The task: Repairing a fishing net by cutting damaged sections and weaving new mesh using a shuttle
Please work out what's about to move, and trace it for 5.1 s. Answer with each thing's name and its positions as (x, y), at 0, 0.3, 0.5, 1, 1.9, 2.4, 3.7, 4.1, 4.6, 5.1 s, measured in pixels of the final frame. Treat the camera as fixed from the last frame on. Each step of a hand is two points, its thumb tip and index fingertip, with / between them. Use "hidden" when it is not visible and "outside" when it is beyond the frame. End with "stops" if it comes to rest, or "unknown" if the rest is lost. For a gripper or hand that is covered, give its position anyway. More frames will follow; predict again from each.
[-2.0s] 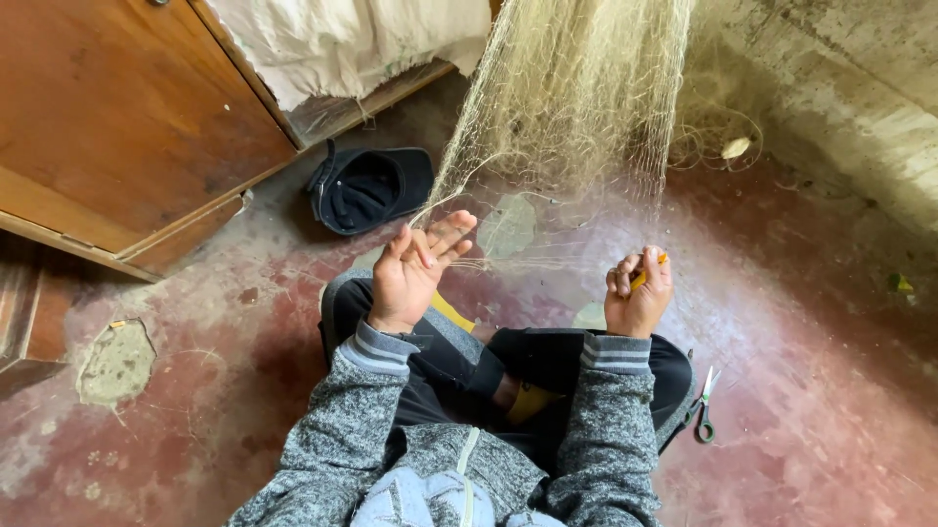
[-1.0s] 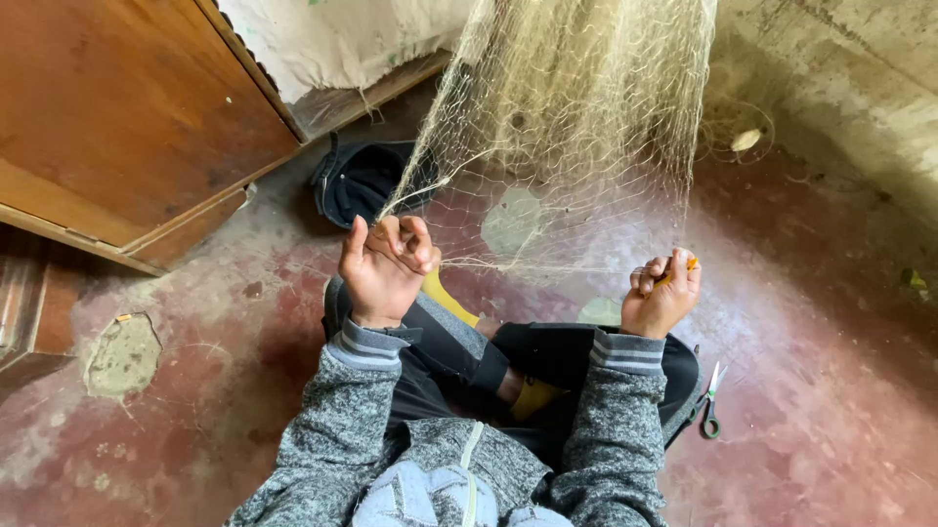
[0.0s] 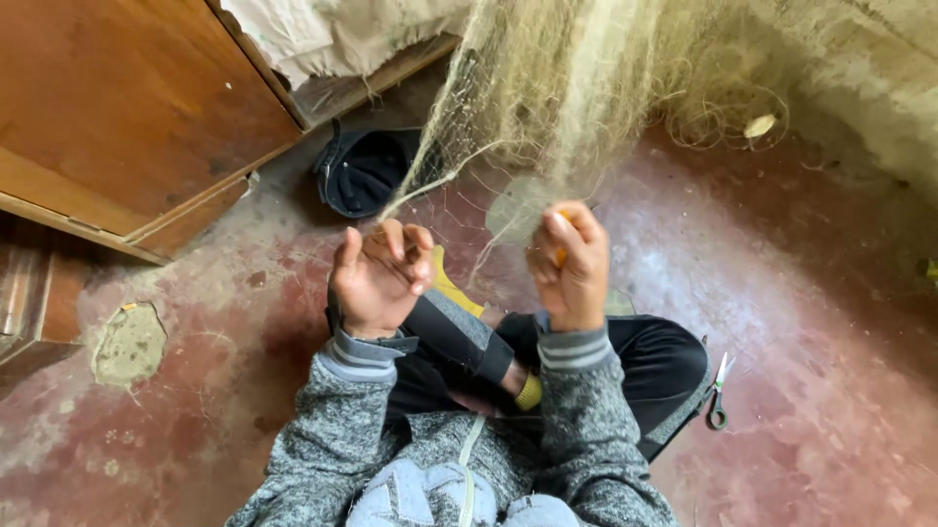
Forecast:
pale nylon fishing net: (542, 102) (547, 114) (543, 117) (551, 117) (550, 109) (576, 110) (566, 114) (580, 111) (565, 109) (544, 112)
orange netting shuttle: (563, 237) (596, 267) (598, 271) (604, 278) (540, 361) hidden (652, 331) (638, 331) (630, 333) (634, 313)
left hand: (353, 231)/(397, 258) (356, 233)/(398, 265) (354, 237)/(396, 270) (352, 242)/(394, 277) (386, 236)/(430, 260) (456, 212)/(503, 215) (444, 197)/(470, 198) (433, 187)/(444, 212) (394, 184)/(433, 216) (384, 192)/(426, 221)
right hand: (553, 216)/(547, 209) (594, 251)/(588, 245) (597, 255)/(592, 250) (600, 262)/(595, 259) (530, 345)/(516, 334) (581, 309)/(544, 301) (668, 313)/(657, 305) (654, 307)/(638, 301) (647, 308)/(626, 303) (606, 301)/(606, 303)

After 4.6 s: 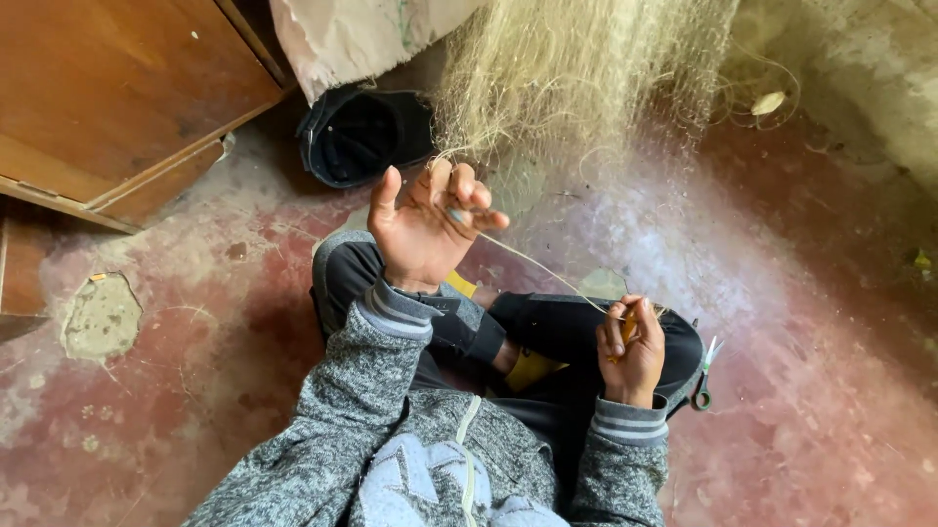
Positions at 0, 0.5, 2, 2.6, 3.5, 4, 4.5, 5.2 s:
pale nylon fishing net: (579, 88) (557, 92) (564, 91) (594, 46) (582, 4) (589, 4) (628, 25) (736, 39)
orange netting shuttle: (629, 326) (637, 312) (650, 241) (670, 249) hidden hidden (576, 326) (708, 415)
left hand: (387, 168)/(431, 206) (376, 176)/(423, 210) (346, 175)/(393, 205) (448, 172)/(461, 178) (478, 171)/(494, 172) (519, 179)/(509, 182) (542, 171)/(565, 170) (594, 182)/(593, 169)
right hand: (647, 301)/(626, 296) (609, 298)/(609, 300) (661, 207)/(652, 205) (683, 213)/(676, 207) (666, 211)/(687, 191) (568, 233)/(542, 240) (594, 257)/(582, 244) (768, 364)/(708, 361)

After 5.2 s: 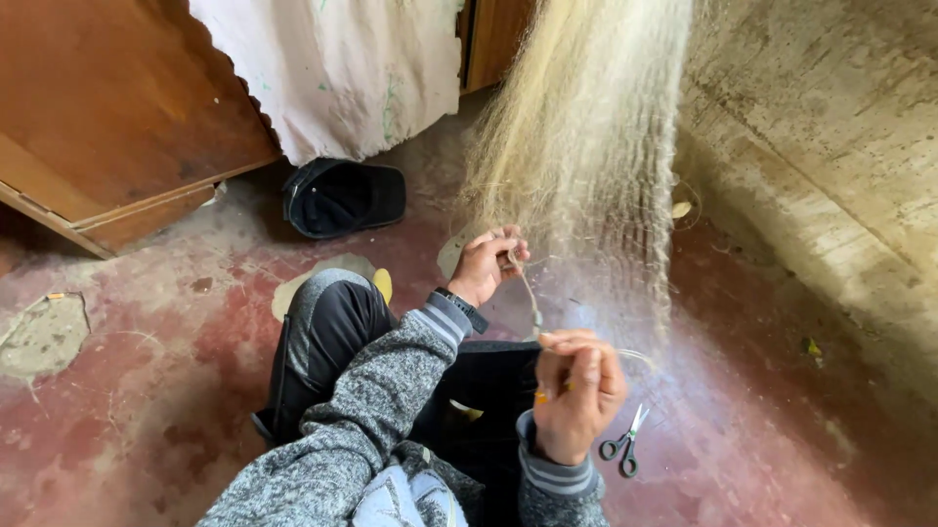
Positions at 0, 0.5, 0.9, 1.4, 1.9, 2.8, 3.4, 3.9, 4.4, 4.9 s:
pale nylon fishing net: (586, 139) (583, 139) (546, 130) (522, 144) (542, 162) (507, 146) (544, 146) (534, 156) (514, 157) (503, 155)
orange netting shuttle: (551, 392) (565, 356) (526, 324) (488, 292) (482, 319) (500, 263) (512, 302) (522, 333) (485, 330) (474, 315)
left hand: (513, 242)/(513, 232) (472, 264)/(469, 244) (455, 270)/(456, 255) (454, 271)/(463, 247) (492, 232)/(508, 257) (447, 196)/(447, 202) (322, 179)/(317, 173) (405, 232)/(408, 231) (506, 247)/(512, 224) (397, 199)/(501, 218)
right hand: (591, 349)/(554, 350) (608, 312)/(585, 317) (547, 318)/(541, 311) (496, 265)/(487, 257) (494, 292)/(494, 280) (496, 250)/(494, 244) (626, 306)/(625, 304) (535, 303)/(545, 298) (494, 304)/(497, 298) (478, 289)/(476, 278)

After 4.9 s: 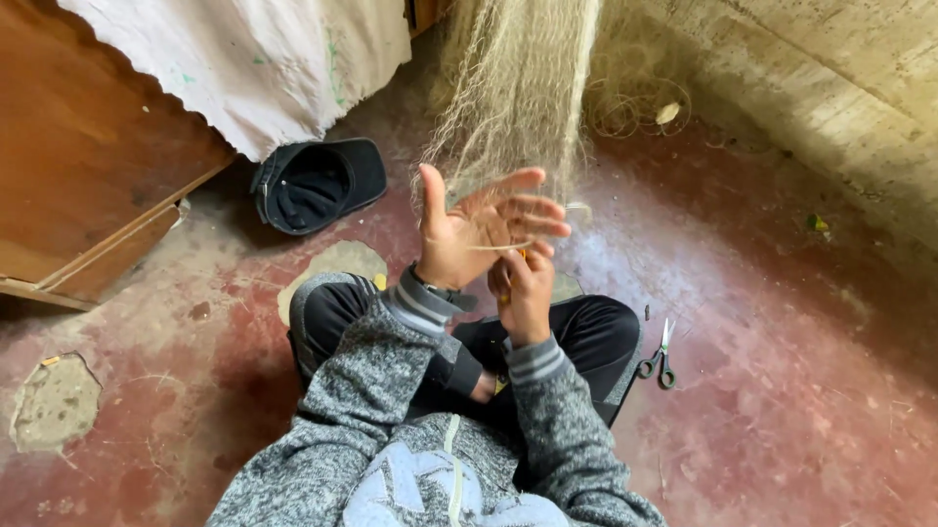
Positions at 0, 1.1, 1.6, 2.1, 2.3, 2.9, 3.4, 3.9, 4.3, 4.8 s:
pale nylon fishing net: (516, 95) (523, 96) (523, 93) (521, 88) (536, 91) (528, 89) (522, 96) (515, 96) (511, 97) (506, 94)
orange netting shuttle: (511, 275) (572, 231) (578, 239) (580, 239) (584, 242) (583, 250) (569, 251) (566, 263) (561, 275) (553, 278)
left hand: (420, 174)/(540, 169) (375, 195)/(458, 185) (402, 213)/(428, 196) (407, 237)/(390, 161) (407, 231)/(400, 174) (391, 234)/(389, 192) (421, 233)/(455, 228) (414, 233)/(422, 239) (437, 217)/(455, 205) (403, 214)/(412, 230)
right hand: (510, 248)/(504, 237) (630, 219)/(563, 198) (638, 222)/(573, 201) (636, 226)/(577, 203) (652, 233)/(585, 191) (651, 236)/(580, 213) (624, 233)/(565, 243) (607, 243)/(568, 257) (585, 259)/(561, 257) (569, 257)/(549, 260)

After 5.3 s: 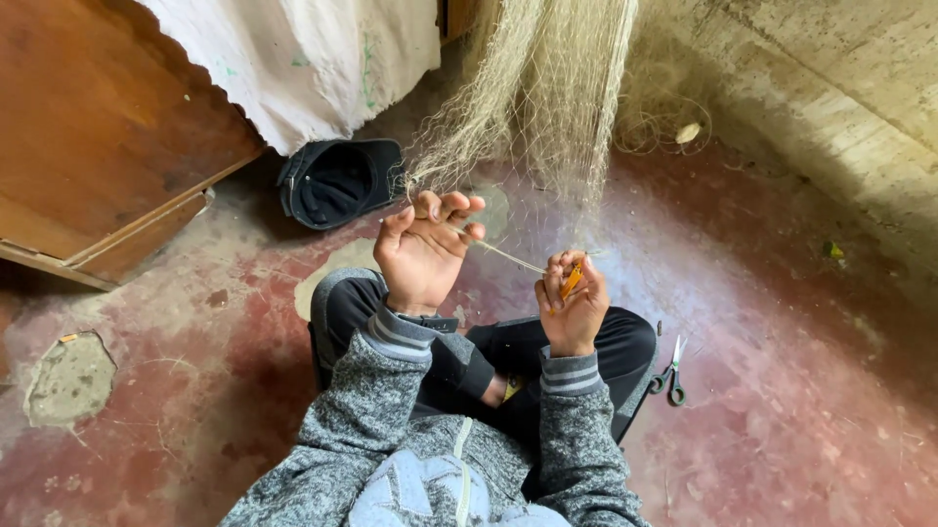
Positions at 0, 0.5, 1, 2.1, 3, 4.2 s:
pale nylon fishing net: (535, 100) (536, 100) (528, 90) (531, 91) (511, 79) (511, 70)
orange netting shuttle: (572, 281) (579, 286) hidden (503, 307) stops
black-handled scissors: (673, 372) (673, 372) (673, 372) (668, 375) (509, 215) (491, 202)
left hand: (409, 209)/(429, 223) (425, 225)/(443, 236) (415, 220)/(433, 229) (404, 217)/(424, 224) (403, 222)/(418, 230) (401, 224)/(418, 232)
right hand: (588, 261)/(567, 260) (583, 246)/(571, 238) (489, 290)/(500, 278) (663, 387)/(665, 393) (547, 243)/(551, 205) (531, 228)/(528, 194)

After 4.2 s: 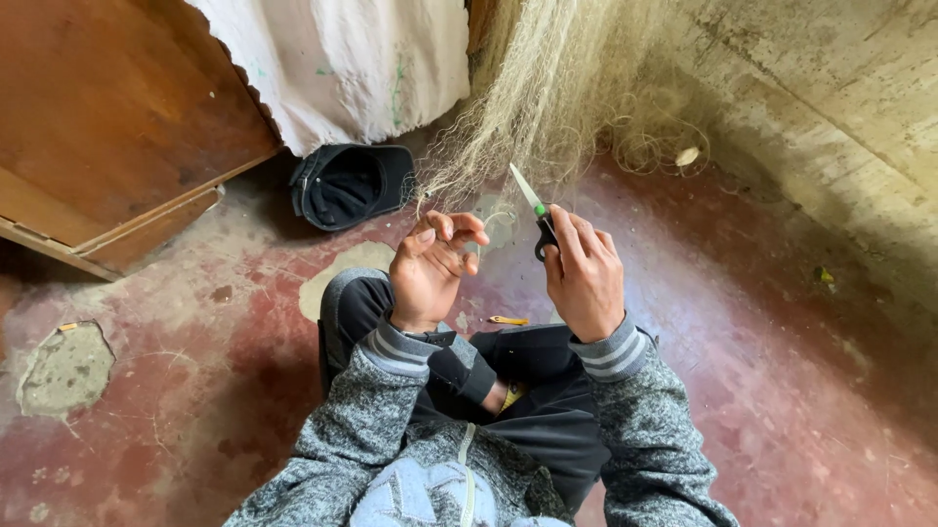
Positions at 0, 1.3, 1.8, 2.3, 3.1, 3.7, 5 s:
pale nylon fishing net: (545, 91) (554, 111) (571, 82) (549, 95) (542, 87) (532, 70) (541, 71)
left hand: (429, 231)/(444, 239) (436, 232)/(448, 239) (443, 228)/(452, 237) (429, 228)/(468, 218) (415, 227)/(446, 227) (396, 207)/(425, 209) (402, 196)/(429, 194)
right hand: (553, 241)/(553, 208) (691, 256)/(783, 223) (786, 134)/(901, 68) unknown

